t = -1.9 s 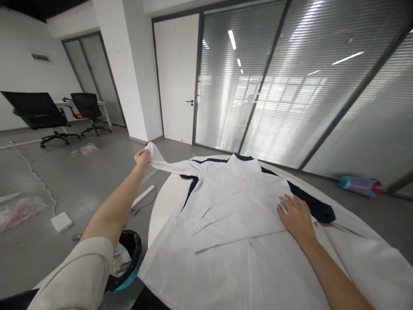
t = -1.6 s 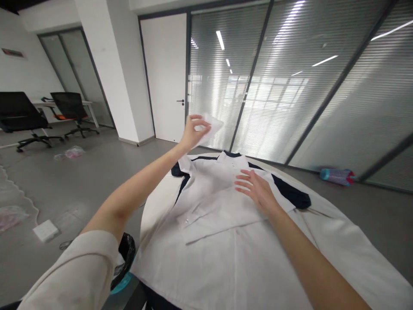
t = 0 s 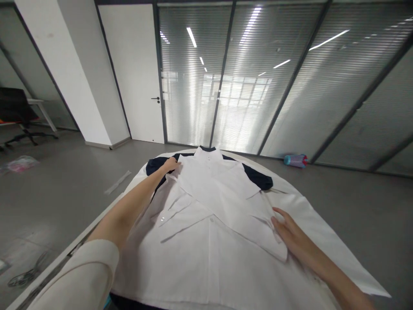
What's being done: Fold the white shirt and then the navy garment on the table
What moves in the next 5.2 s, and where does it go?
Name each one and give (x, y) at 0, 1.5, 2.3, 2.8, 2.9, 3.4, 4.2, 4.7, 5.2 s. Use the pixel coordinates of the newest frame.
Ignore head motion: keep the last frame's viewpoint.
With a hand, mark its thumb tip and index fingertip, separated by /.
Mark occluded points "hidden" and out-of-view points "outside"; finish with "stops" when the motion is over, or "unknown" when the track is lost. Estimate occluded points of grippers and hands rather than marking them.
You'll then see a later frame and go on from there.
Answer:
left hand: (180, 164)/(178, 166) (254, 245)/(257, 246) (199, 172)/(201, 164) (192, 175)/(189, 167) (192, 175)/(189, 167) (193, 175)/(188, 166) (206, 178)/(203, 169) unknown
right hand: (269, 218)/(270, 209) (276, 233)/(276, 237) (215, 196)/(216, 184) (210, 204)/(212, 191) (214, 208)/(216, 194) (240, 236)/(241, 215) (210, 197)/(215, 185) (218, 216)/(225, 200) (238, 239)/(246, 218)

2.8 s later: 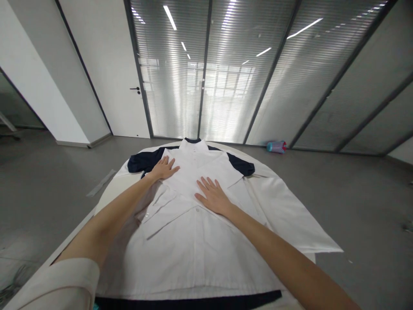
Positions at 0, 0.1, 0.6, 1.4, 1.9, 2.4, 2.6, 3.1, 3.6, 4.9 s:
left hand: (178, 168)/(175, 160) (178, 168)/(175, 161) (179, 168)/(173, 160) (192, 170)/(189, 161) unknown
right hand: (196, 195)/(198, 182) (200, 199)/(202, 185) (224, 221)/(226, 201) (194, 188)/(200, 176) (204, 205)/(211, 189) (222, 224)/(230, 204) (229, 233)/(233, 209) (234, 239)/(235, 215) (246, 262)/(246, 231) (219, 137)/(212, 143)

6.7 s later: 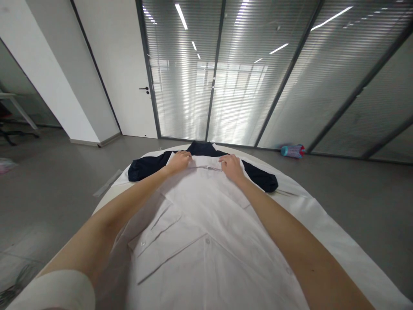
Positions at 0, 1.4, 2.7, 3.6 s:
white long-sleeved shirt: (205, 232) (207, 232) (206, 231) (199, 218)
left hand: (190, 162)/(195, 163) (201, 167)/(202, 158) (204, 170)/(203, 162) (304, 309)/outside
right hand: (223, 162)/(217, 162) (200, 168)/(202, 159) (219, 169)/(223, 160) (271, 171)/(267, 171)

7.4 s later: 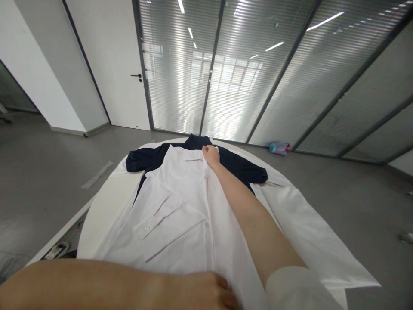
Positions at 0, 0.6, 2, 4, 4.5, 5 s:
white long-sleeved shirt: (190, 220) (189, 214) (186, 236) (190, 217) (191, 217) (187, 226)
right hand: (204, 147)/(204, 151) (202, 158)/(204, 152) outside unknown

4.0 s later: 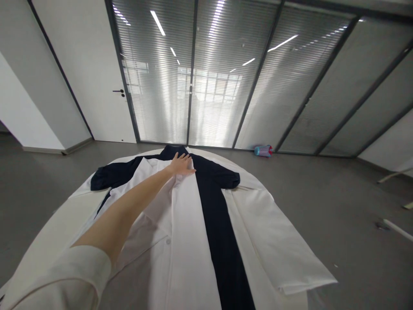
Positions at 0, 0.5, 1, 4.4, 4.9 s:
white long-sleeved shirt: (165, 232) (166, 233) (154, 244) (175, 236) (176, 232)
left hand: (196, 171)/(192, 159) (194, 166)/(192, 158) (112, 191)/(106, 196) (167, 162)/(169, 159) (175, 162)/(175, 163)

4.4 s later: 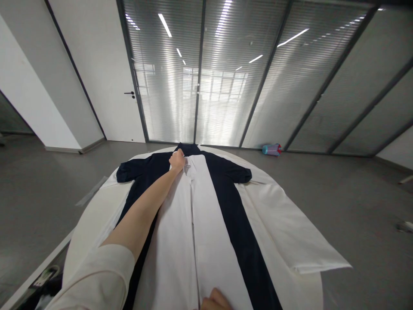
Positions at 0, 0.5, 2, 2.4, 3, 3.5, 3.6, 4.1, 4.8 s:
white long-sleeved shirt: (190, 226) (192, 222) (191, 225) (191, 225) (189, 239) (188, 243) (189, 244) (187, 231) (187, 206)
left hand: (181, 158)/(183, 155) (190, 158)/(189, 159) (189, 165)/(187, 158) (189, 173)/(190, 164) outside outside outside (142, 247)/(142, 251) (153, 235)/(160, 211)

